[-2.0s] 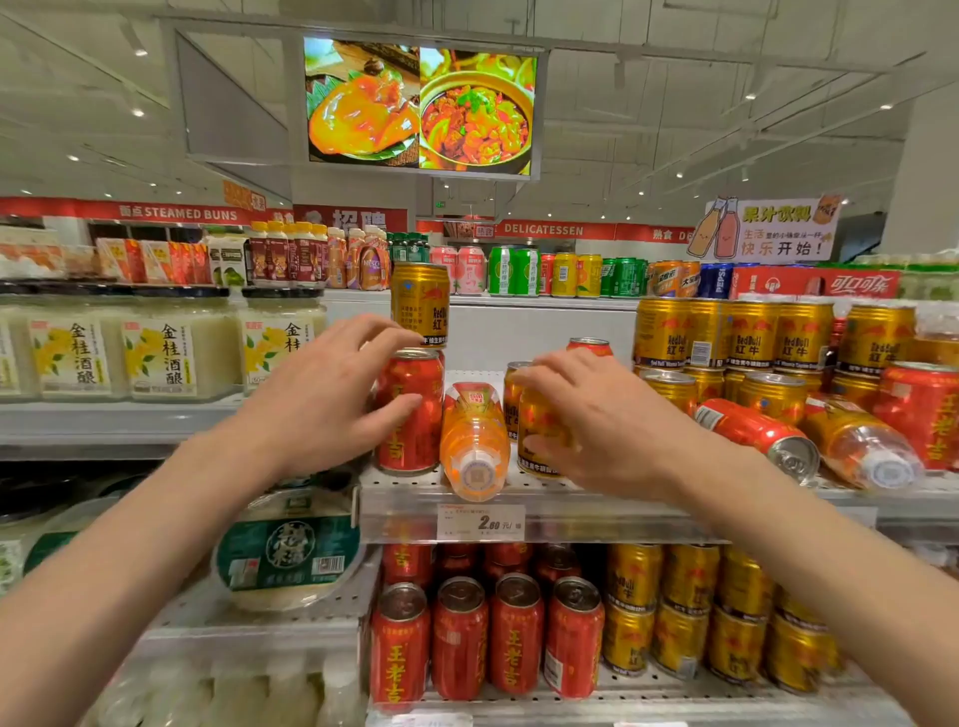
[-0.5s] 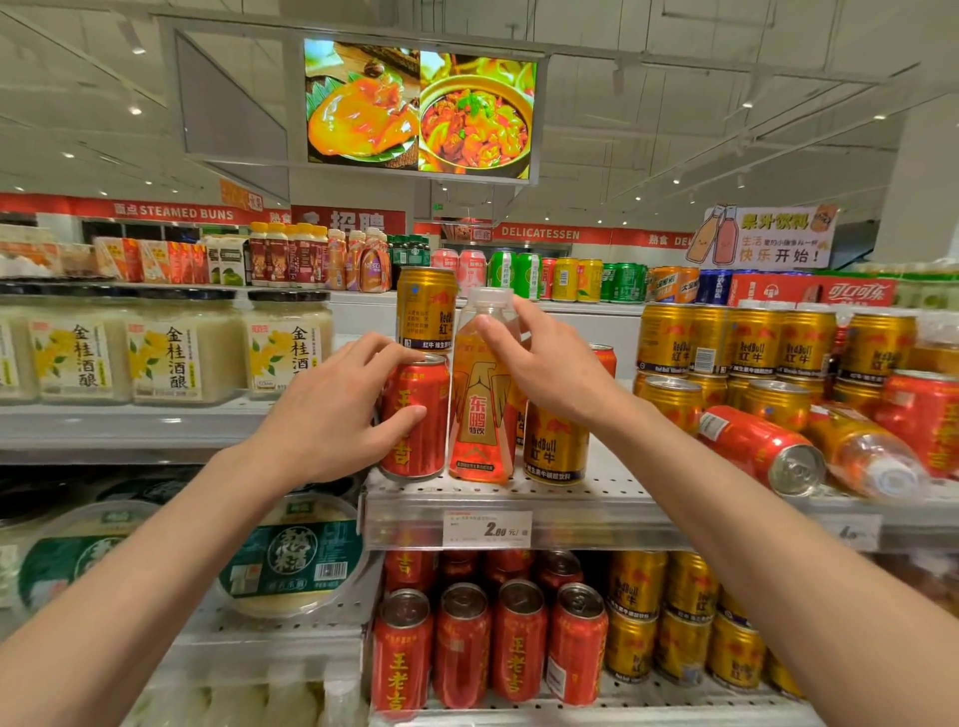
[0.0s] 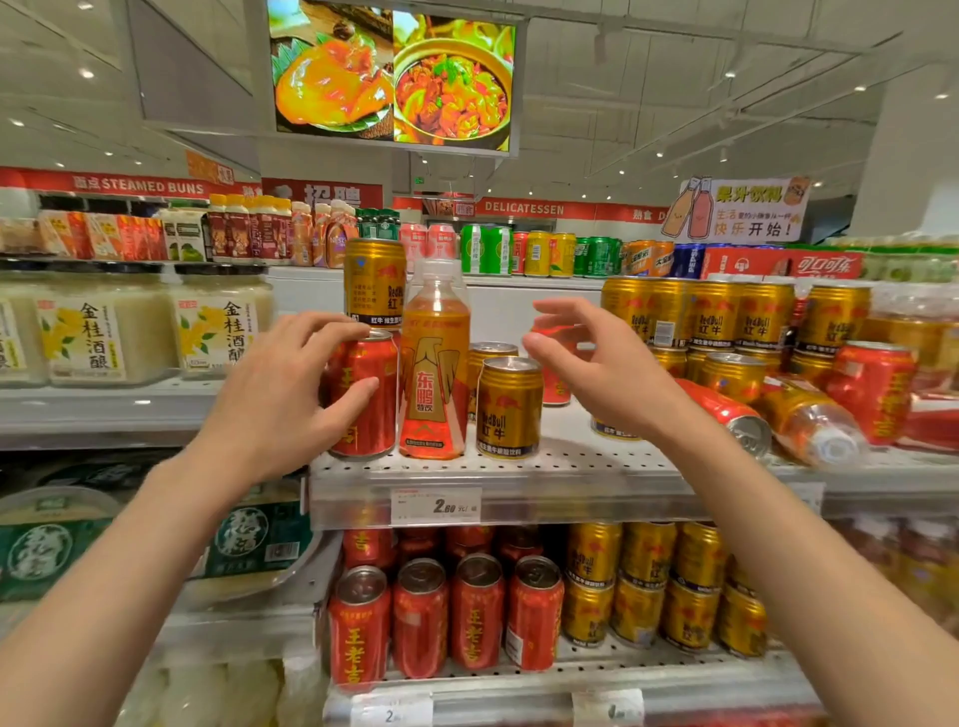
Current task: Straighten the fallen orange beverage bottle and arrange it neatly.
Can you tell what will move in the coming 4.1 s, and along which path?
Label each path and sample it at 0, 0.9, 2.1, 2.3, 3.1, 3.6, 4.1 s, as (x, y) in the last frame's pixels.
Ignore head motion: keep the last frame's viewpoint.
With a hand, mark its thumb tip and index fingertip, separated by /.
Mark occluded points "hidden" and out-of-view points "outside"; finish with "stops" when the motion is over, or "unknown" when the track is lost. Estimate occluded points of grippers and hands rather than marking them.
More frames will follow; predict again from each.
red herbal tea can: (727, 418) (727, 418) (709, 423) (713, 416) (691, 394) stops
orange beverage bottle: (809, 420) (809, 420) (809, 420) (809, 420) (809, 420) (815, 431) (817, 363)
left hand: (378, 382)/(365, 332) (666, 571)/(648, 528) (643, 407)/(636, 352) (640, 404)/(637, 348) (645, 397)/(636, 344) (725, 394)/(705, 335) (719, 391)/(701, 336)
right hand: (526, 333)/(533, 300) (832, 561)/(822, 539) (723, 473)/(702, 387) (731, 458)/(708, 383) (719, 363)/(698, 322) (820, 489)/(782, 388) (814, 331)/(820, 289)

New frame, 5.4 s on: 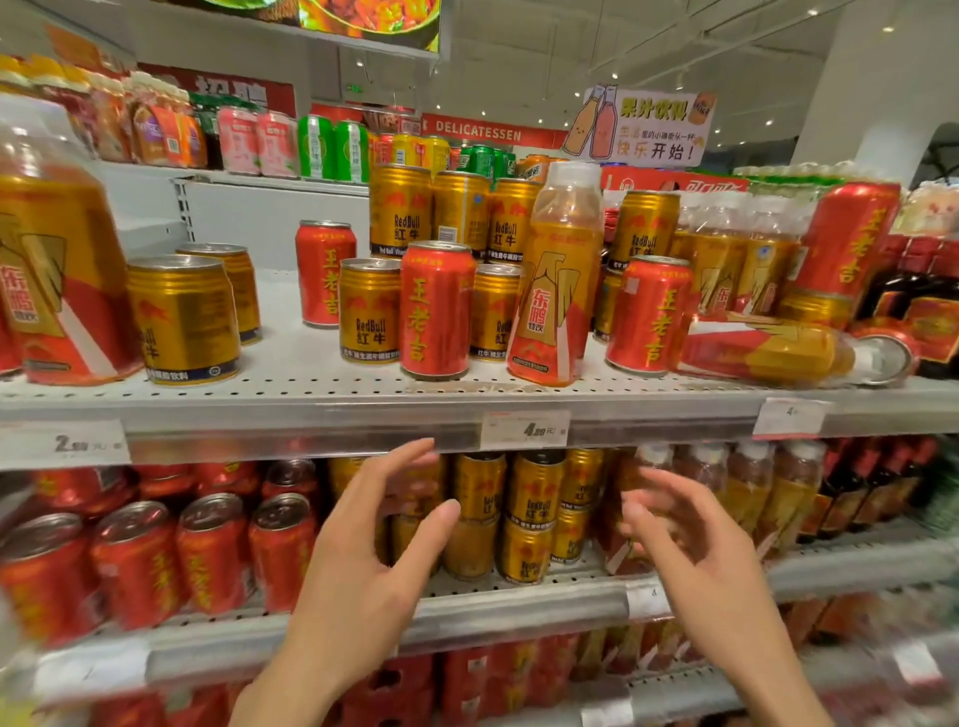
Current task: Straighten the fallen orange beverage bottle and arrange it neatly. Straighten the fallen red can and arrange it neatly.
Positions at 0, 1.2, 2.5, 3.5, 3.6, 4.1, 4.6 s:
orange beverage bottle: (776, 354) (776, 354) (775, 287) (741, 283) stops
red herbal tea can: (887, 351) (887, 351) (887, 351) (887, 351) (880, 351) (904, 323) (890, 324)
left hand: (456, 510)/(442, 449) (766, 458)/(747, 418) (680, 322)/(691, 260) (768, 343)/(764, 291) (791, 352)/(793, 307) (827, 385)/(800, 384) (830, 386)/(801, 383)
right hand: (631, 509)/(636, 470) (906, 446)/(894, 422) (811, 262)/(848, 171) (883, 329)/(873, 287) (897, 355)/(877, 299) (920, 357)/(903, 294) (921, 294)/(898, 271)

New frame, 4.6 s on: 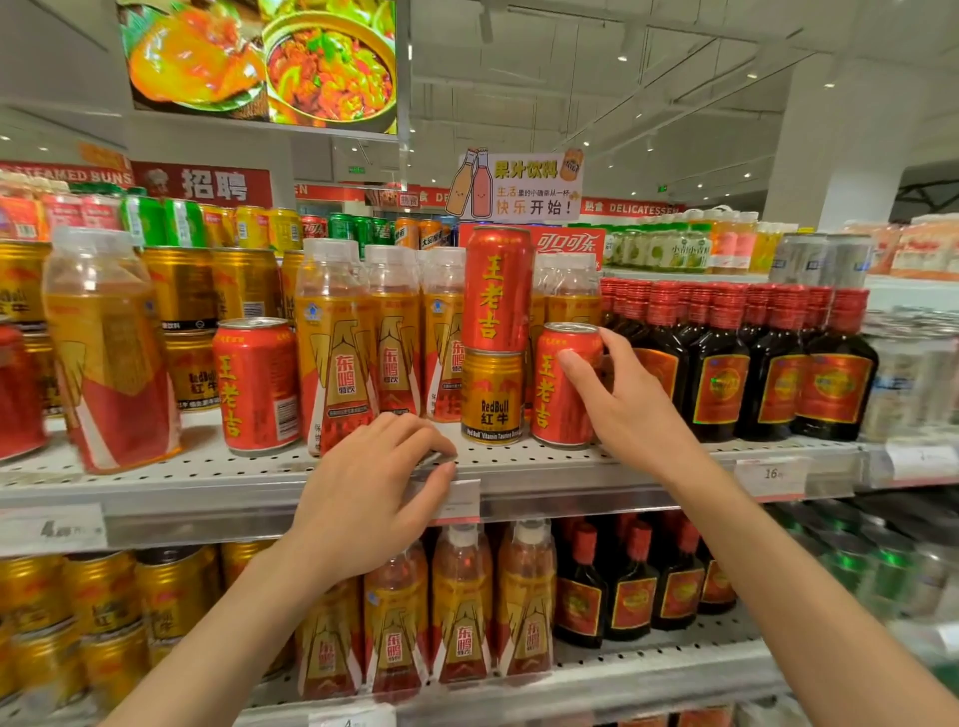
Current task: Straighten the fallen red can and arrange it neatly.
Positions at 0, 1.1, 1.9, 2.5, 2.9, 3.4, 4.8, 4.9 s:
red herbal tea can: (568, 384) (564, 389) (564, 389) (569, 384) (566, 349) (421, 522) outside outside
red herbal tea can: (498, 289) (497, 284) (632, 385) (677, 409) (683, 414) (607, 506) outside outside
left hand: (452, 462)/(452, 458) (453, 463)/(452, 456) (515, 399)/(501, 361) (611, 369)/(568, 313) (595, 336)/(559, 267) (435, 502)/(406, 411) outside outside
right hand: (565, 349)/(582, 323) (467, 285)/(527, 218) (615, 383)/(654, 317) (662, 405)/(701, 346) (667, 408)/(705, 351) (598, 506)/(631, 421) outside outside

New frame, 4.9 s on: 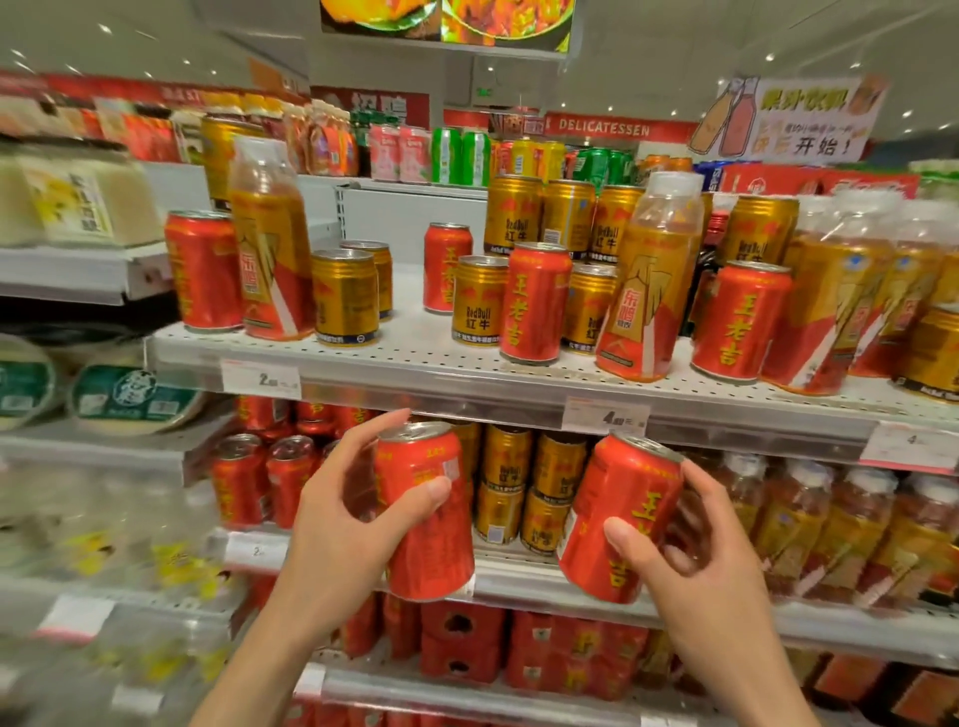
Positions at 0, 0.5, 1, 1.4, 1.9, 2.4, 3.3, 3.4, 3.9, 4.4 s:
red herbal tea can: (424, 510) (286, 405) (248, 317) (260, 319) (259, 317) (330, 287) (394, 296) (396, 297) (416, 297) (403, 288)
red herbal tea can: (620, 517) (472, 402) (424, 300) (422, 302) (427, 282) (424, 259) stops
gold Red Bull can: (345, 297) (345, 297) (345, 297) (345, 297) (345, 297) (345, 297) (345, 297) (345, 297) (346, 302) (285, 305)
left hand: (441, 493)/(417, 416) (291, 388)/(292, 320) (258, 301)/(255, 237) (264, 304)/(267, 240) (275, 302)/(262, 238) (337, 275)/(329, 205) (358, 285)/(370, 207) (359, 291)/(369, 224) (359, 301)/(363, 252) (298, 310)/(306, 263)
right hand: (613, 541)/(662, 456) (417, 404)/(482, 331) (365, 299)/(422, 227) (386, 318)/(410, 220) (402, 279)/(419, 217) (429, 275)/(422, 245) (373, 317)/(401, 214) (366, 308)/(399, 221) (399, 305)/(419, 225) (385, 294)/(408, 211)

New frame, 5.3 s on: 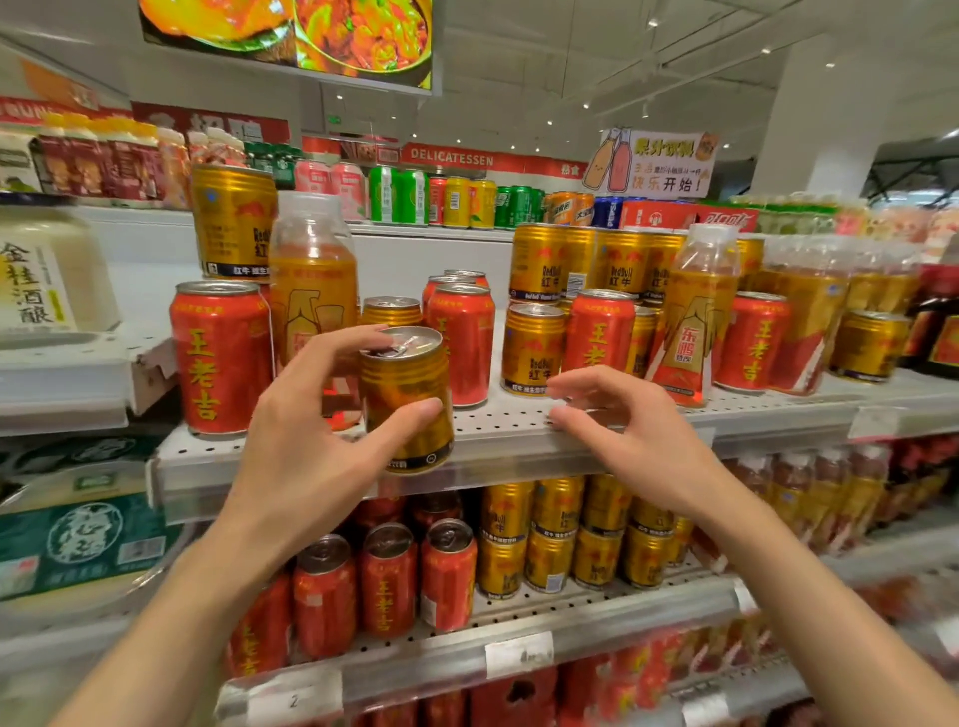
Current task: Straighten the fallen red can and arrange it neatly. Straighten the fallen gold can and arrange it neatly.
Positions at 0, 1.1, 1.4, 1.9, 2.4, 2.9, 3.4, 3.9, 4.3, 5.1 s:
orange beverage bottle: (694, 318) (694, 318) (694, 318) (694, 318) (719, 316) (768, 329) (767, 328) (788, 428) (830, 534) outside
gold Red Bull can: (406, 399) (664, 367) (667, 367) (667, 367) (665, 367) (665, 359) stops
left hand: (432, 408)/(397, 337) (726, 370)/(674, 327) (727, 372)/(669, 330) (716, 380)/(669, 329) (697, 388)/(679, 320) (695, 379)/(683, 311) (703, 367)/(691, 314) (702, 473)/(692, 430) (708, 554)/(692, 523) (928, 429)/(915, 405)
right hand: (553, 409)/(546, 387) (750, 423)/(743, 411) (754, 423)/(741, 408) (728, 296)/(743, 244) (732, 292)/(742, 242) (800, 304)/(805, 251) (806, 302)/(793, 269) (822, 401)/(817, 365) (860, 516)/(852, 473) outside

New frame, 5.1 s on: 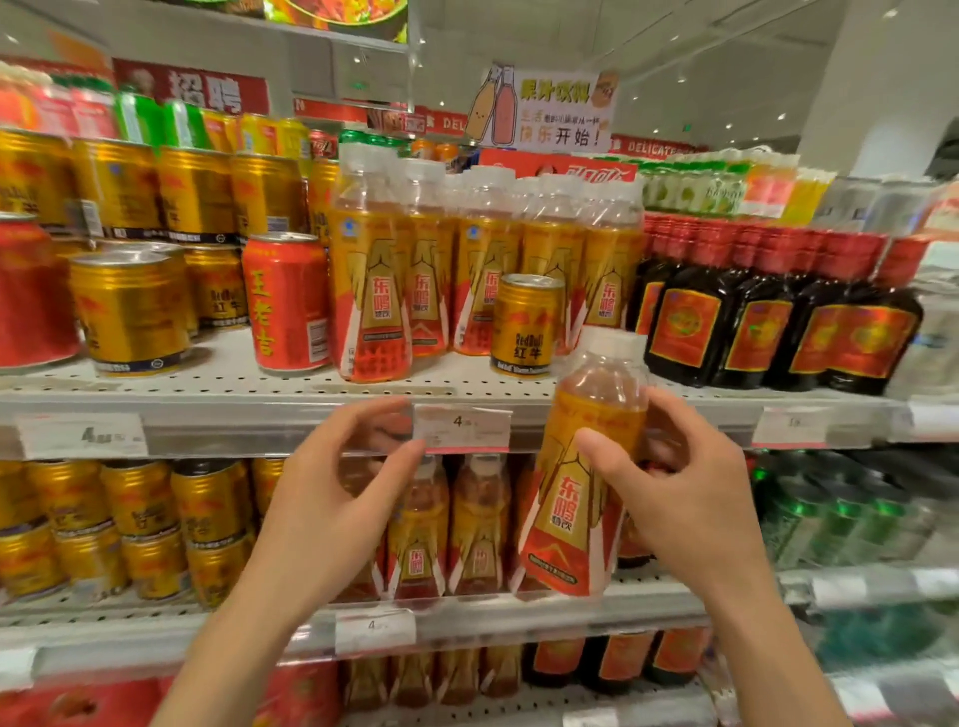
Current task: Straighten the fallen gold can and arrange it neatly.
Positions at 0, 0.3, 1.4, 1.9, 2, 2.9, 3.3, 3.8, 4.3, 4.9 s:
orange beverage bottle: (584, 465) (638, 313) (614, 294) (617, 288) (617, 288) (617, 288) (617, 288) (617, 288) (617, 288) hidden
orange beverage bottle: (370, 267) (370, 267) (413, 277) (411, 277) (412, 278) (406, 273) stops
gold Red Bull can: (526, 324) (526, 324) (526, 324) (521, 325) (523, 326) (497, 420) (380, 539) (238, 620) (142, 600) outside
left hand: (419, 444)/(418, 406) (403, 330)/(354, 264) (432, 329)/(370, 234) (423, 330)/(366, 226) (420, 331)/(367, 227) (346, 421)/(334, 365) (171, 552)/(178, 507) outside/(21, 556) outside outside
right hand: (587, 444)/(611, 382) (637, 273)/(675, 231) (603, 301)/(678, 241) (499, 312)/(533, 282) (495, 313)/(541, 283) (501, 404)/(541, 389) (347, 531)/(402, 517) (178, 617)/(232, 610) (64, 608)/(139, 581) outside

